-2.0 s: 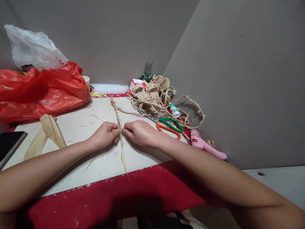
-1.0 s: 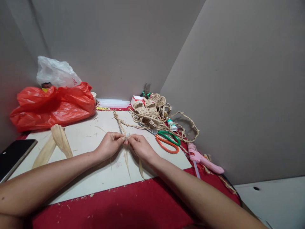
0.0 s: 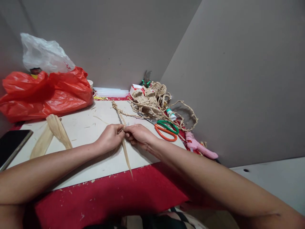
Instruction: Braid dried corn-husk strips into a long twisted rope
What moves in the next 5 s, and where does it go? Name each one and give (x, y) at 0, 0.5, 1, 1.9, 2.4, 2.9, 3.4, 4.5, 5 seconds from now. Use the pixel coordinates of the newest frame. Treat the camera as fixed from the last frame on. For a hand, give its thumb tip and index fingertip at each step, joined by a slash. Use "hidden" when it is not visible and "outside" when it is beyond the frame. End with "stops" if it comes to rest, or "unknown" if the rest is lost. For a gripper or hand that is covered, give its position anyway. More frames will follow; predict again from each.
right hand: (125, 132)/(130, 134) (126, 130)/(125, 138) (129, 123)/(127, 121) (123, 131)/(126, 139) (126, 133)/(127, 137) (125, 132)/(133, 138) (128, 131)/(130, 134) (128, 133)/(131, 140) (130, 135)/(134, 140)

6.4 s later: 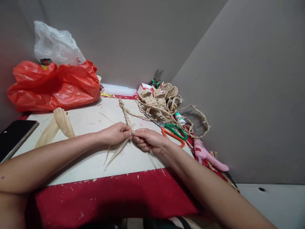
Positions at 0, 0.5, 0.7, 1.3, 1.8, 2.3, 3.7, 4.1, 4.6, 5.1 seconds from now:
braided corn-husk rope: (127, 117) (129, 120) (128, 121) (129, 119) (129, 120) (128, 119) (126, 124) (126, 119) (128, 119) (129, 118)
left hand: (134, 136)/(133, 142) (135, 140)/(136, 144) (137, 146)/(139, 145) (133, 134)/(134, 139) (133, 135)/(129, 141) (134, 136)/(132, 141) (134, 139)/(133, 142) (134, 136)/(134, 142) (137, 138)/(135, 142) (130, 134)/(128, 139)
right hand: (132, 133)/(140, 140) (131, 135)/(140, 141) (130, 138)/(134, 143) (132, 137)/(134, 140) (132, 138)/(136, 143) (134, 138)/(134, 144) (115, 115)/(117, 119) (132, 127)/(134, 135) (131, 132)/(136, 143) (132, 130)/(142, 138)

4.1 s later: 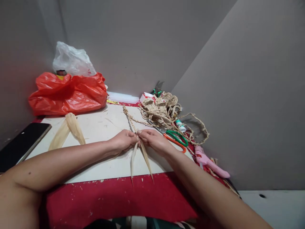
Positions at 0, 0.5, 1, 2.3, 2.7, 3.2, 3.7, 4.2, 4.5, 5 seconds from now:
braided corn-husk rope: (132, 124) (133, 124) (134, 123) (135, 126) (136, 118) (135, 122) (136, 121) (136, 122) (136, 126) (135, 124)
dried corn-husk strip: (75, 128) (75, 128) (75, 128) (94, 143) (121, 146) (122, 153) (121, 156) (127, 158) (130, 145) (22, 102)
left hand: (139, 140)/(139, 145) (142, 141)/(140, 145) (136, 138)/(133, 143) (107, 123)/(107, 115) (138, 124)/(139, 130) (138, 135)/(137, 131) (137, 137)/(138, 131) (139, 139)/(138, 130) (141, 121)/(138, 113) (93, 99)/(92, 89)
right hand: (137, 131)/(139, 139) (136, 136)/(141, 146) (137, 134)/(146, 142) (137, 137)/(145, 144) (138, 134)/(142, 144) (139, 134)/(146, 142) (138, 134)/(148, 143) (137, 138)/(143, 144) (137, 139)/(138, 145) (136, 140)/(139, 146)

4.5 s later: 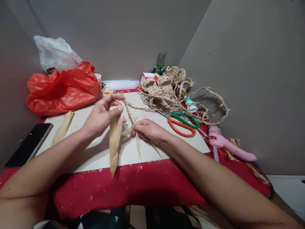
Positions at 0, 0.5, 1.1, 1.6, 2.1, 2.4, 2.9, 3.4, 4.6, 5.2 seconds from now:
dried corn-husk strip: (115, 137) (5, 112) (50, 119) stops
left hand: (125, 109)/(123, 101) (75, 94)/(73, 84) (132, 129)/(127, 131) (130, 126)/(126, 129) (129, 126)/(128, 129) (130, 127)/(132, 133) (128, 129)/(129, 129) (129, 134)/(135, 118) (131, 130)/(132, 135) (135, 129)/(134, 137)
right hand: (132, 128)/(133, 134) (131, 129)/(134, 135) (130, 125)/(132, 133) (131, 123)/(132, 132) (129, 123)/(130, 134) (130, 123)/(136, 133) (126, 125)/(133, 135) (128, 127)/(134, 132) (132, 129)/(130, 119) (133, 131)/(132, 113)

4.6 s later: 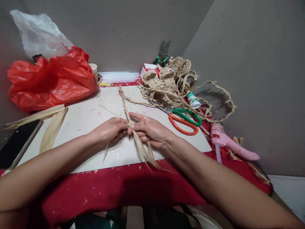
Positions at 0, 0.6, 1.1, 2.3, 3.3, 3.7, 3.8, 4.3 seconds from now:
left hand: (129, 128)/(130, 134) (133, 127)/(133, 137) (131, 127)/(129, 134) (133, 127)/(132, 133) (125, 131)/(123, 138) (127, 146)/(127, 143) (130, 146)/(127, 148) (129, 128)/(130, 135)
right hand: (130, 128)/(128, 115) (131, 129)/(130, 109) (135, 128)/(125, 118) (136, 137)/(142, 148) (128, 127)/(131, 135) (127, 132)/(130, 136) (128, 131)/(128, 135) (128, 129)/(130, 134)

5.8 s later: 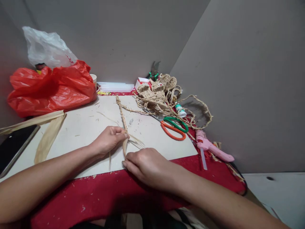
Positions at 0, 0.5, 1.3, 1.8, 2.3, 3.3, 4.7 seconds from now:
left hand: (131, 136)/(126, 140) (131, 136)/(127, 141) (127, 138)/(128, 143) (122, 144)/(121, 144) (123, 132)/(126, 130) (127, 135)/(126, 144) unknown
right hand: (128, 157)/(133, 163) (124, 134)/(130, 144) (123, 135)/(132, 142) (124, 137)/(135, 144) (126, 136)/(129, 142) (125, 138)/(127, 145) (57, 116)/(56, 116)

